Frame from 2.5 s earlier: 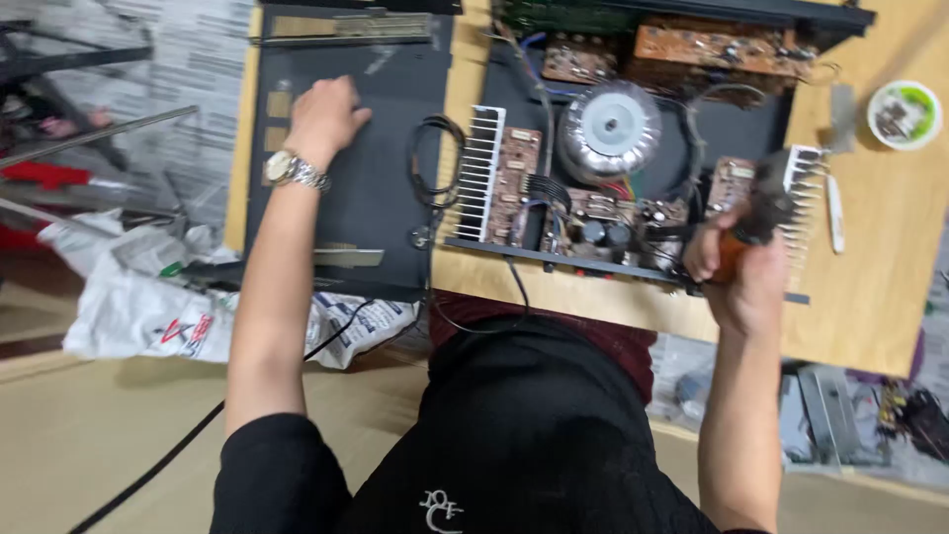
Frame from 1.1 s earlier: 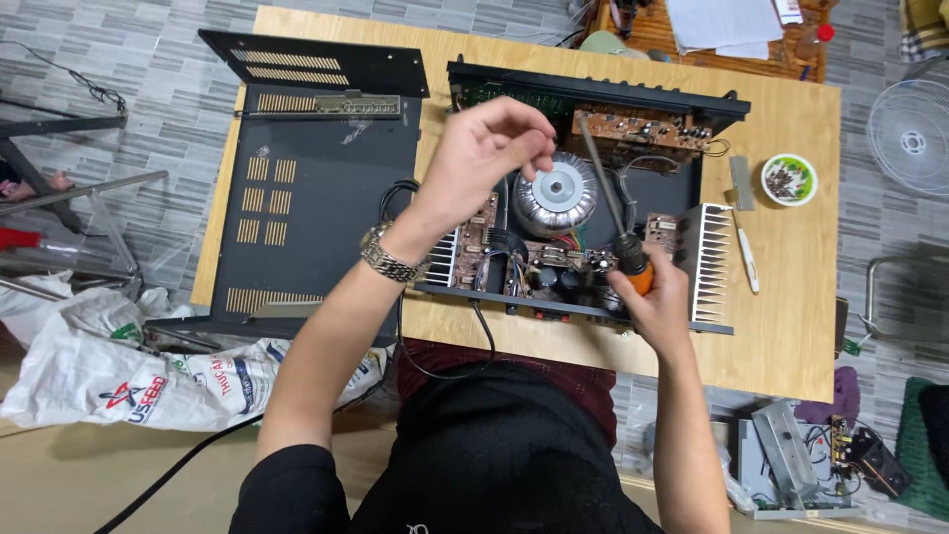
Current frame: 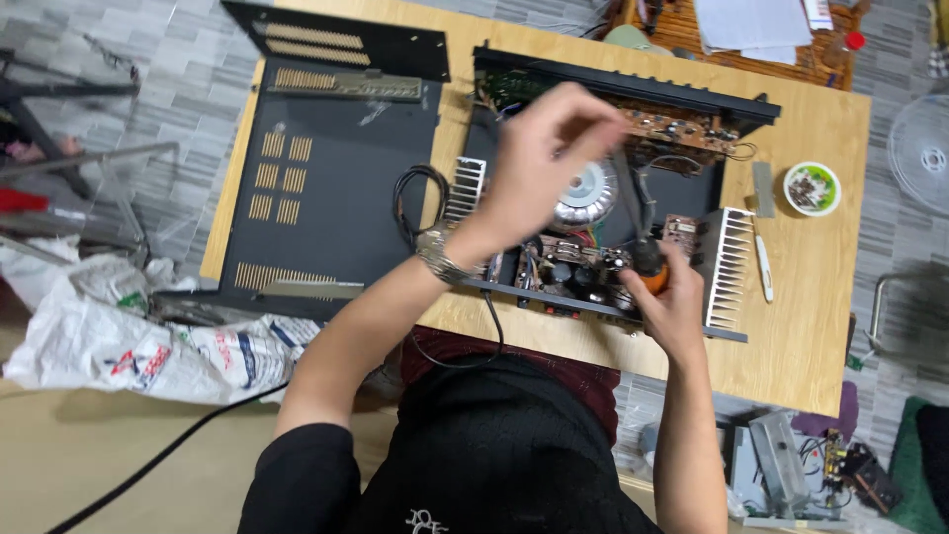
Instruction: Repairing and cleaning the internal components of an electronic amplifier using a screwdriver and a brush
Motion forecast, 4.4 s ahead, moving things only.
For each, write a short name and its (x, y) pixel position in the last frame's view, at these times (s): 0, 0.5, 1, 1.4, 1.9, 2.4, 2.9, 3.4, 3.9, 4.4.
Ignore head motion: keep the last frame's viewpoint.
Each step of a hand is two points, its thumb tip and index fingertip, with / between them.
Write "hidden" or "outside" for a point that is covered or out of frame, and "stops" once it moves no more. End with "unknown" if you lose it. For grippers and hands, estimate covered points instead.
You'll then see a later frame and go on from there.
orange and black screwdriver: (645, 257) (643, 266) (676, 263) (633, 267) (619, 266) stops
left hand: (619, 133)/(623, 124) (650, 254)/(654, 241) (653, 310)/(671, 302) (603, 297)/(623, 288) (585, 268)/(605, 250) (575, 257)/(599, 248) (583, 261)/(592, 249) (591, 276)/(606, 242) (592, 283)/(601, 252) (599, 280)/(607, 254)
right hand: (623, 271)/(644, 253) (735, 304)/(732, 303) (644, 253)/(655, 242) (638, 281)/(648, 253) (619, 275)/(625, 252) (618, 277)/(618, 252) (610, 276)/(616, 250) (609, 272)/(614, 246) (637, 278)/(651, 251) (635, 277)/(648, 253)

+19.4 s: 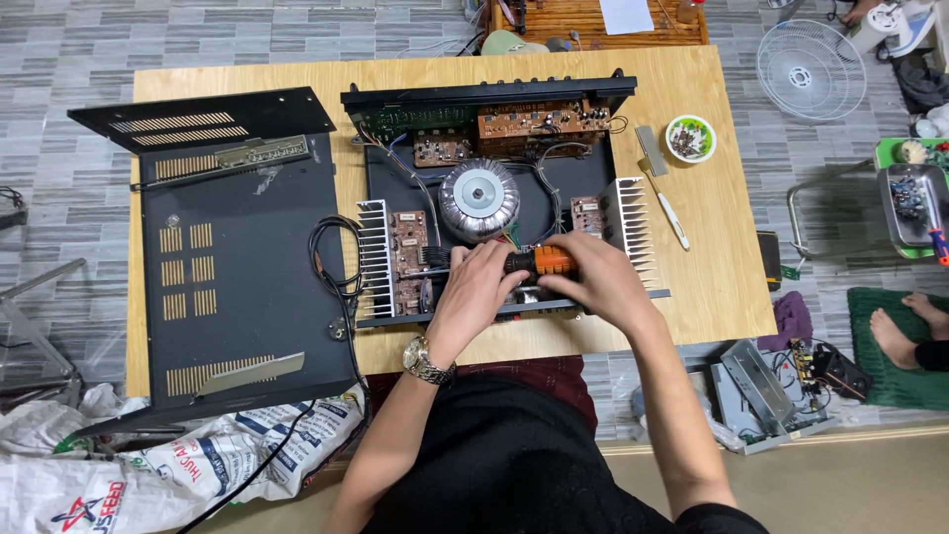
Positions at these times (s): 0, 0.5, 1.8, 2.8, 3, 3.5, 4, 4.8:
orange and black screwdriver: (526, 261) (644, 229) (711, 251) (702, 253) stops
white-handled small brush: (667, 212) (667, 212) (667, 212) (672, 202) (698, 162) (510, 167) (492, 186) (503, 170)
left hand: (526, 275)/(516, 253) (530, 267)/(525, 218) (531, 275)/(518, 274) (529, 272)/(515, 274) (529, 272)/(514, 271) stops
right hand: (542, 279)/(545, 243) (640, 251)/(651, 224) (707, 254)/(735, 244) (680, 220)/(683, 218) (703, 187)/(705, 182) (532, 171)/(541, 180) (519, 189)/(522, 189) (526, 184)/(526, 183)

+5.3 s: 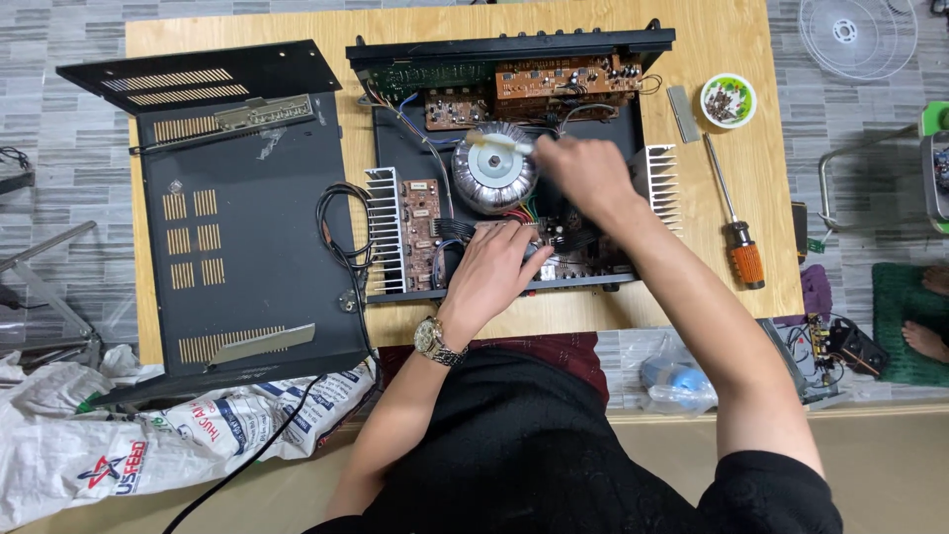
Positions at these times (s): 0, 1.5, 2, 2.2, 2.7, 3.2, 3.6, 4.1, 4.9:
white-handled small brush: (517, 145) (528, 159) (524, 167) (543, 141) (512, 182) (544, 164) (543, 158) (536, 169) (544, 158)
right hand: (543, 162)/(543, 160) (549, 172)/(551, 173) (551, 173)/(558, 175) (564, 161)/(570, 164) (542, 183)/(550, 186) (563, 173)/(575, 176) stops

